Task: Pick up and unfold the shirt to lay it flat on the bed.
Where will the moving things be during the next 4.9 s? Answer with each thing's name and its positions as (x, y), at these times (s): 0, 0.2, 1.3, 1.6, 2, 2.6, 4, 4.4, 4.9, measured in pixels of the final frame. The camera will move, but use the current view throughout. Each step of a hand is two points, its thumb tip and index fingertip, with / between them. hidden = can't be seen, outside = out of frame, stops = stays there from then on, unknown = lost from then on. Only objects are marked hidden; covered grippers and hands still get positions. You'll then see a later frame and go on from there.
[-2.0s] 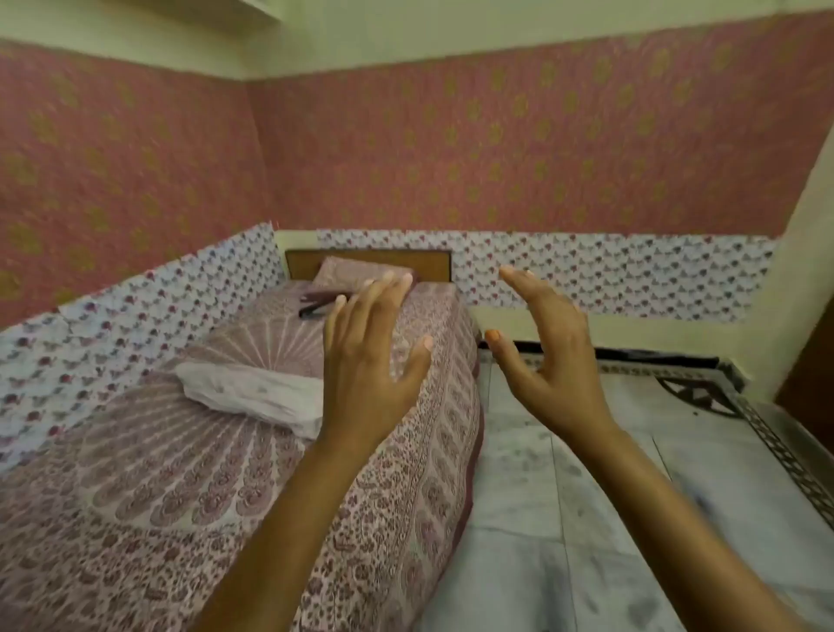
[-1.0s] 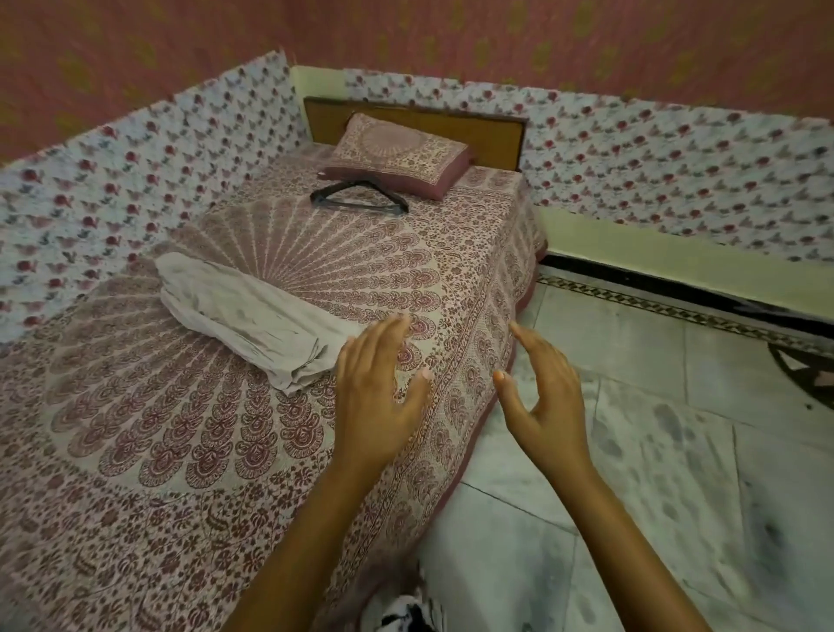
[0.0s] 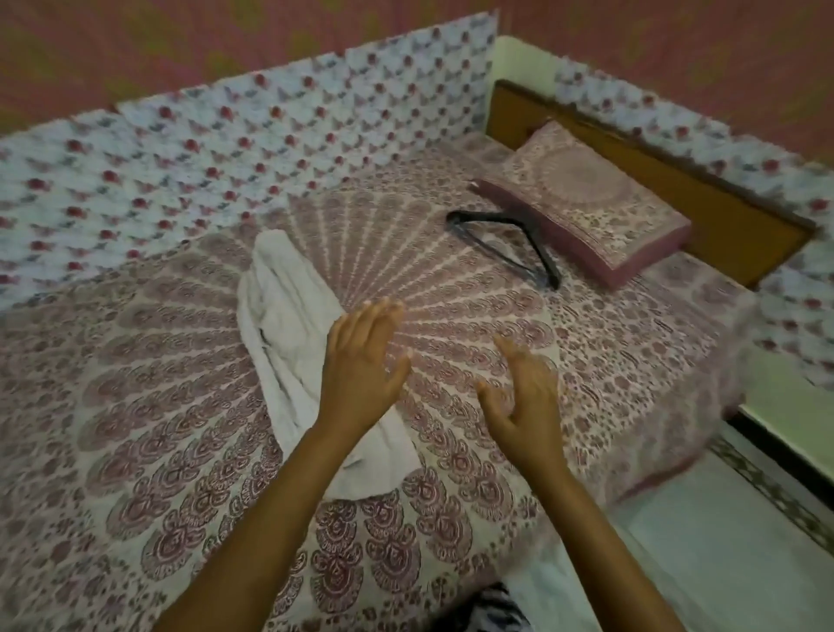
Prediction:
white long-sleeved shirt: (302, 352) (302, 352) (302, 352) (302, 341) (296, 319) (314, 354) (294, 322) (313, 297) (584, 363)
left hand: (409, 348)/(399, 310) (386, 299)/(371, 274) (249, 298)/(236, 296) (246, 291)/(250, 291) (277, 266)/(277, 264) (274, 310)/(279, 308) (247, 241)/(242, 244) (150, 87)/(132, 72) unknown
right hand: (480, 376)/(492, 335) (454, 312)/(456, 282) (284, 278)/(281, 268) (280, 285)/(272, 274) (285, 246)/(284, 248) (333, 273)/(330, 278) (316, 198)/(314, 199) (335, 56)/(348, 77) unknown

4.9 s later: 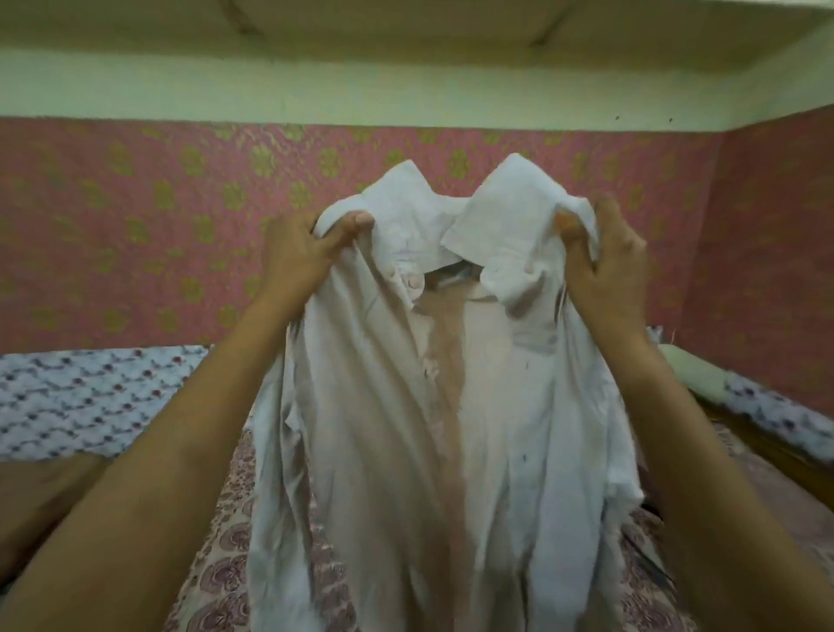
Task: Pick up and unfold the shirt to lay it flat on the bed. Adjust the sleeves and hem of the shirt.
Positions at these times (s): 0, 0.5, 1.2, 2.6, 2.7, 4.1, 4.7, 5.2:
white long-sleeved shirt: (443, 469) (425, 476) (451, 461) (449, 558) (449, 558) (436, 558) (439, 564) (443, 577)
left hand: (367, 206)/(321, 245) (393, 323)/(375, 344) (429, 381)/(419, 387) outside outside outside/(317, 615) outside outside
right hand: (569, 208)/(575, 224) (504, 330)/(517, 333) (499, 393)/(504, 393) outside outside outside outside outside

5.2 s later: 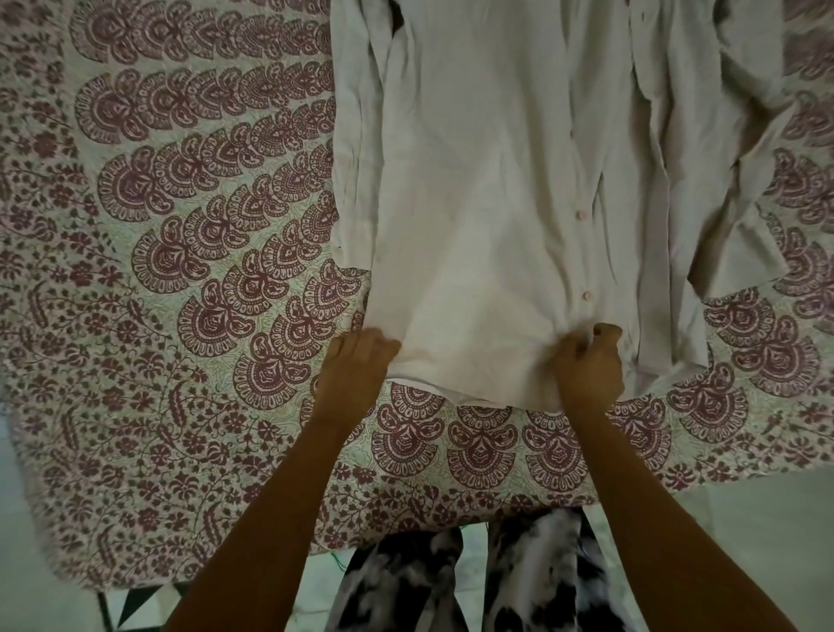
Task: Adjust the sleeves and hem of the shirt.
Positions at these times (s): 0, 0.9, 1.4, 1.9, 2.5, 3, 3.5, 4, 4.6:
white long-sleeved shirt: (554, 150) (548, 123) (543, 120) (550, 110) (542, 93) (557, 87) (542, 86) (517, 112) (512, 122)
left hand: (370, 372)/(391, 345) (377, 181)/(386, 161) (412, 16)/(401, 26) outside/(381, 1) outside (368, 131)/(326, 112) (223, 138)/(215, 112) (225, 163)/(226, 166) (267, 242)/(260, 224)
right hand: (583, 339)/(598, 335) (562, 187)/(578, 155) (565, 4)/(528, 39) outside outside (436, 148)/(436, 120) (438, 174)/(437, 144) (271, 184)/(265, 192) (307, 194)/(283, 187)

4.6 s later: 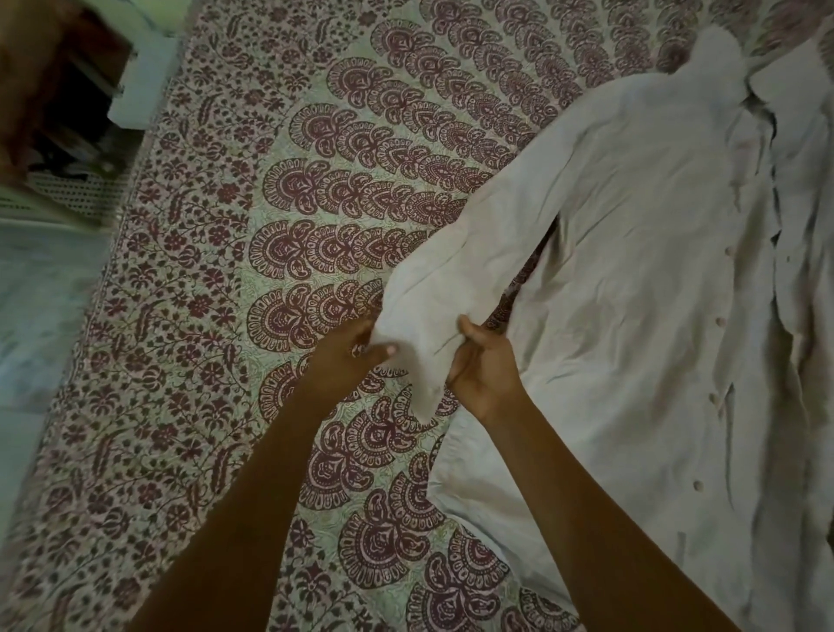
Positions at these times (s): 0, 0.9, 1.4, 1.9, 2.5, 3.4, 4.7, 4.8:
white long-sleeved shirt: (678, 326) (641, 312) (647, 320) (665, 318) (691, 338) (696, 354) (673, 341) (673, 341)
left hand: (394, 345)/(391, 326) (283, 301)/(270, 305) (274, 310)/(272, 297) (276, 304)/(245, 292) (497, 522)/(497, 436) (403, 537)/(427, 517) (471, 499)/(495, 492) (531, 489)/(549, 486)
right hand: (452, 317)/(434, 306) (340, 287)/(331, 271) (426, 342)/(420, 333) (475, 381)/(476, 356) (563, 472)/(576, 452) outside/(602, 572) (672, 574)/(668, 575) (712, 549)/(702, 543)

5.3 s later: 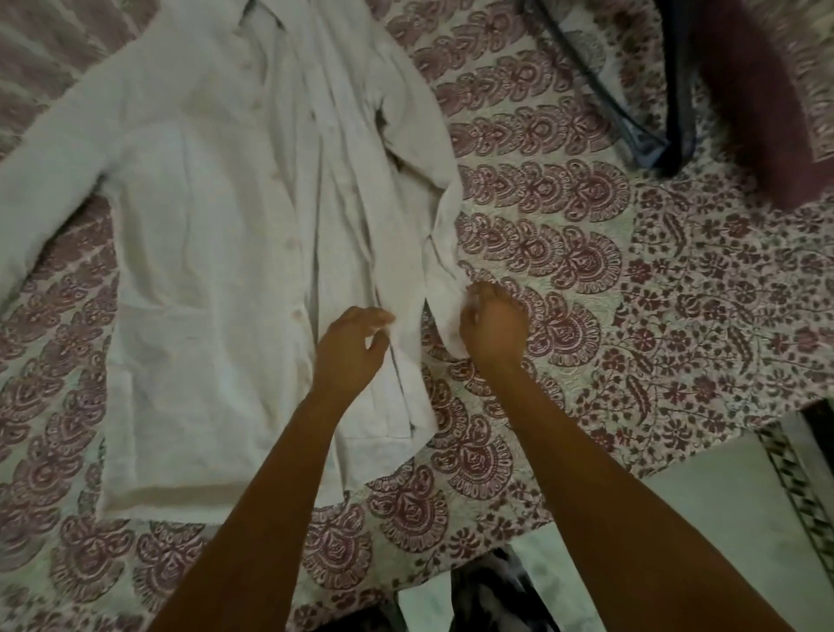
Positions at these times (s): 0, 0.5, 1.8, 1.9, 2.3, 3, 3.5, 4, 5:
white long-sleeved shirt: (267, 248) (277, 245) (324, 230) (333, 228) (331, 230) (286, 232) (279, 233) (281, 236) (276, 247)
left hand: (381, 329)/(392, 319) (446, 302)/(429, 267) (596, 263)/(588, 255) (608, 264)/(596, 257) (498, 283)/(495, 270) (342, 343)/(344, 337) (398, 367)/(392, 373) (366, 376)/(316, 349) (351, 393)/(353, 392)
right hand: (469, 304)/(477, 287) (507, 296)/(503, 300) (632, 281)/(640, 269) (662, 274)/(676, 262) (668, 276)/(690, 267) (497, 309)/(497, 298) (410, 379)/(420, 385) (438, 372)/(438, 385) (434, 377)/(441, 364)

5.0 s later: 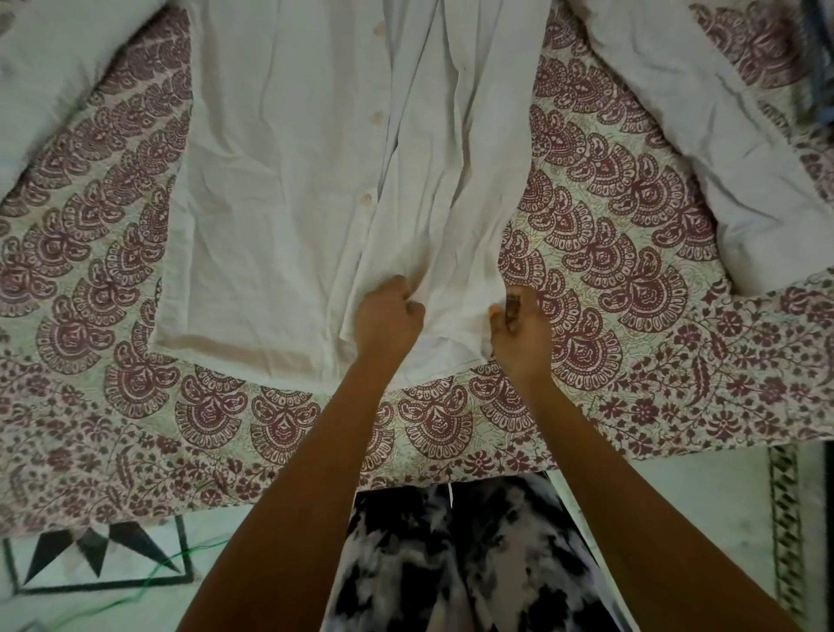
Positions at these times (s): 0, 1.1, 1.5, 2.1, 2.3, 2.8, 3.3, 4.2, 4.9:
white long-sleeved shirt: (365, 117) (357, 135) (364, 117) (374, 116) (374, 116) (388, 110) (395, 80) (380, 80) (373, 83)
left hand: (408, 298)/(409, 298) (339, 340)/(330, 328) (350, 332)/(324, 322) (355, 143)/(348, 133) (353, 43)/(370, 38) outside outside outside (355, 221)/(363, 191)
right hand: (497, 304)/(505, 294) (535, 351)/(537, 320) (518, 354)/(525, 309) (497, 196)/(510, 165) (497, 65)/(516, 32) outside outside outside (463, 206)/(482, 171)

